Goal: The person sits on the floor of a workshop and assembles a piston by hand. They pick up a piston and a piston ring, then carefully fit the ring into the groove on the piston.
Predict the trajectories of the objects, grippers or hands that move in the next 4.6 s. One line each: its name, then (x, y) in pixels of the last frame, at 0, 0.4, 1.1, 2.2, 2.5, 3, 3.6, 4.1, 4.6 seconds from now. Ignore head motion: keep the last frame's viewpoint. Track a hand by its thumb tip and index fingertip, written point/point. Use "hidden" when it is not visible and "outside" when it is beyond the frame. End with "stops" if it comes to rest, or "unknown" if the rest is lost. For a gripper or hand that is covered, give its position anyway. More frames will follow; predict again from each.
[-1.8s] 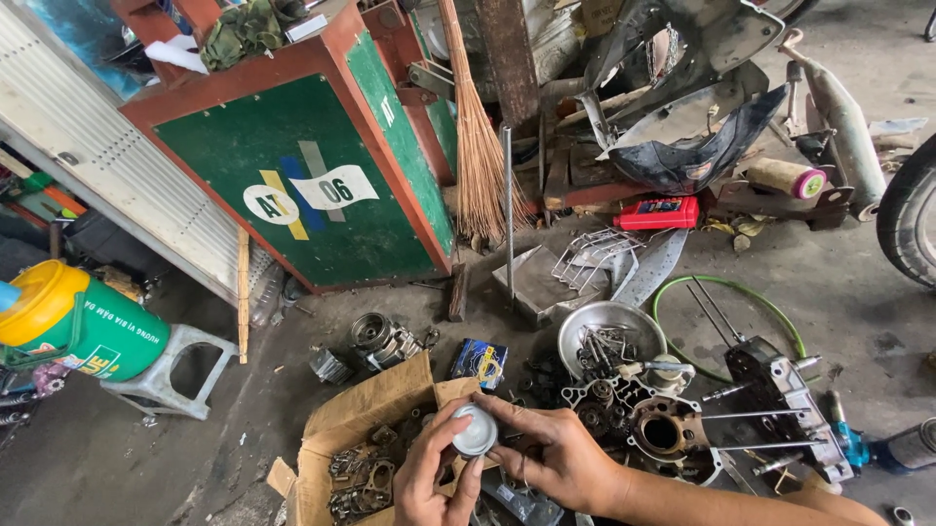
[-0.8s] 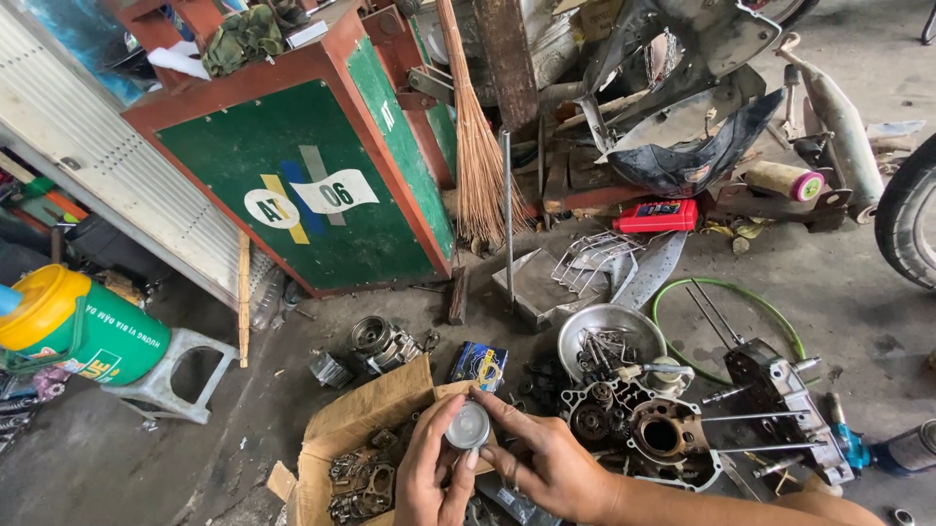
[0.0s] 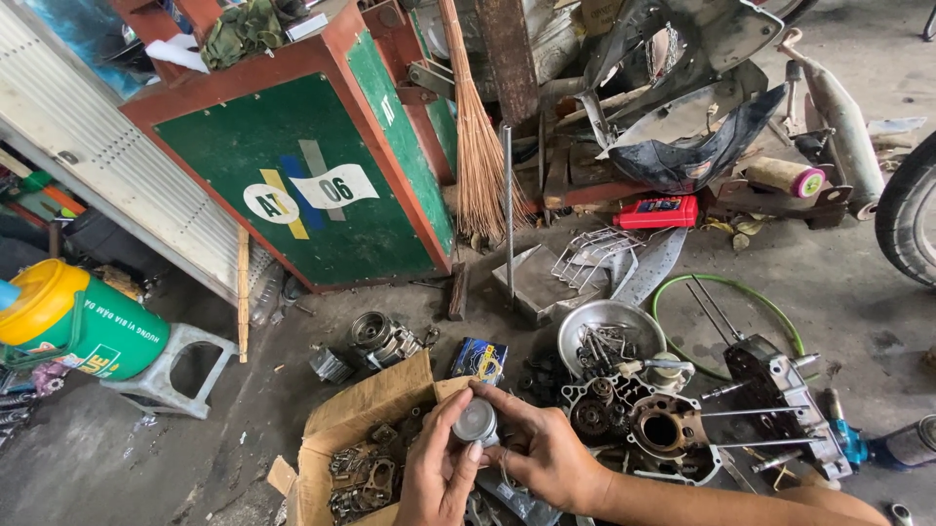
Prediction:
silver metal piston: (475, 422) (477, 418) (481, 421) (475, 416) (453, 430) (472, 470) (447, 459) (467, 459) (464, 457)
thin metal piston ring: (506, 469) (513, 471) hidden (515, 469) (513, 475) (506, 446) (488, 417) (478, 411) (482, 427)
left hand: (472, 439)/(465, 391) (477, 438)/(468, 389) (451, 428)/(455, 406) (475, 423)/(465, 387) (424, 408)/(455, 397) (503, 453)/(502, 460) (473, 432)/(478, 436) (465, 424)/(478, 430) (469, 411)/(478, 413)
right hand: (487, 457)/(477, 382) (486, 451)/(479, 385) (499, 448)/(477, 403) (488, 463)/(483, 398) (490, 454)/(492, 398) (503, 426)/(505, 415) (506, 405)/(498, 409) (513, 402)/(484, 402) (497, 442)/(497, 424)

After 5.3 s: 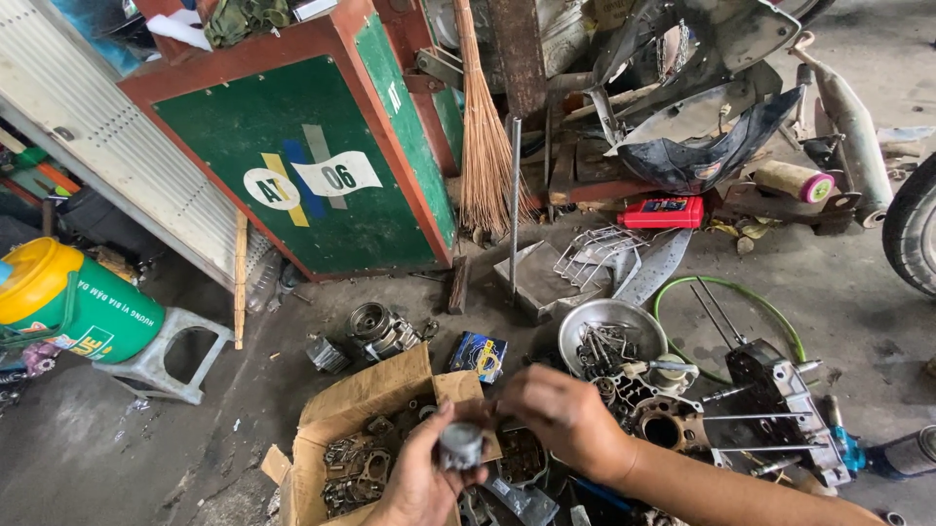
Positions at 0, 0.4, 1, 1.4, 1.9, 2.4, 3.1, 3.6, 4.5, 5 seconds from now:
silver metal piston: (461, 446) (469, 408) (474, 403) (474, 408) (478, 412) (479, 415) (477, 421) (475, 416) (467, 415) (474, 419)
thin metal piston ring: (494, 409) (498, 403) (478, 397) (476, 406) (479, 410) (481, 414) (477, 418) (475, 414) (467, 413) hidden
left hand: (452, 408)/(478, 420) (470, 414)/(466, 376) (474, 426)/(453, 370) (475, 437)/(470, 419) (477, 443)/(473, 425) (479, 446)/(470, 432) (482, 446)/(471, 411) (476, 436)/(466, 388) (474, 441)/(455, 400) (451, 416)/(456, 391)
right hand: (507, 425)/(499, 416) (509, 409)/(513, 397) (508, 428)/(501, 414) (505, 435)/(502, 419) (503, 434)/(508, 418) (506, 442)/(495, 405) (505, 449)/(487, 390) (500, 442)/(477, 387) (492, 438)/(479, 371) (498, 436)/(477, 388)

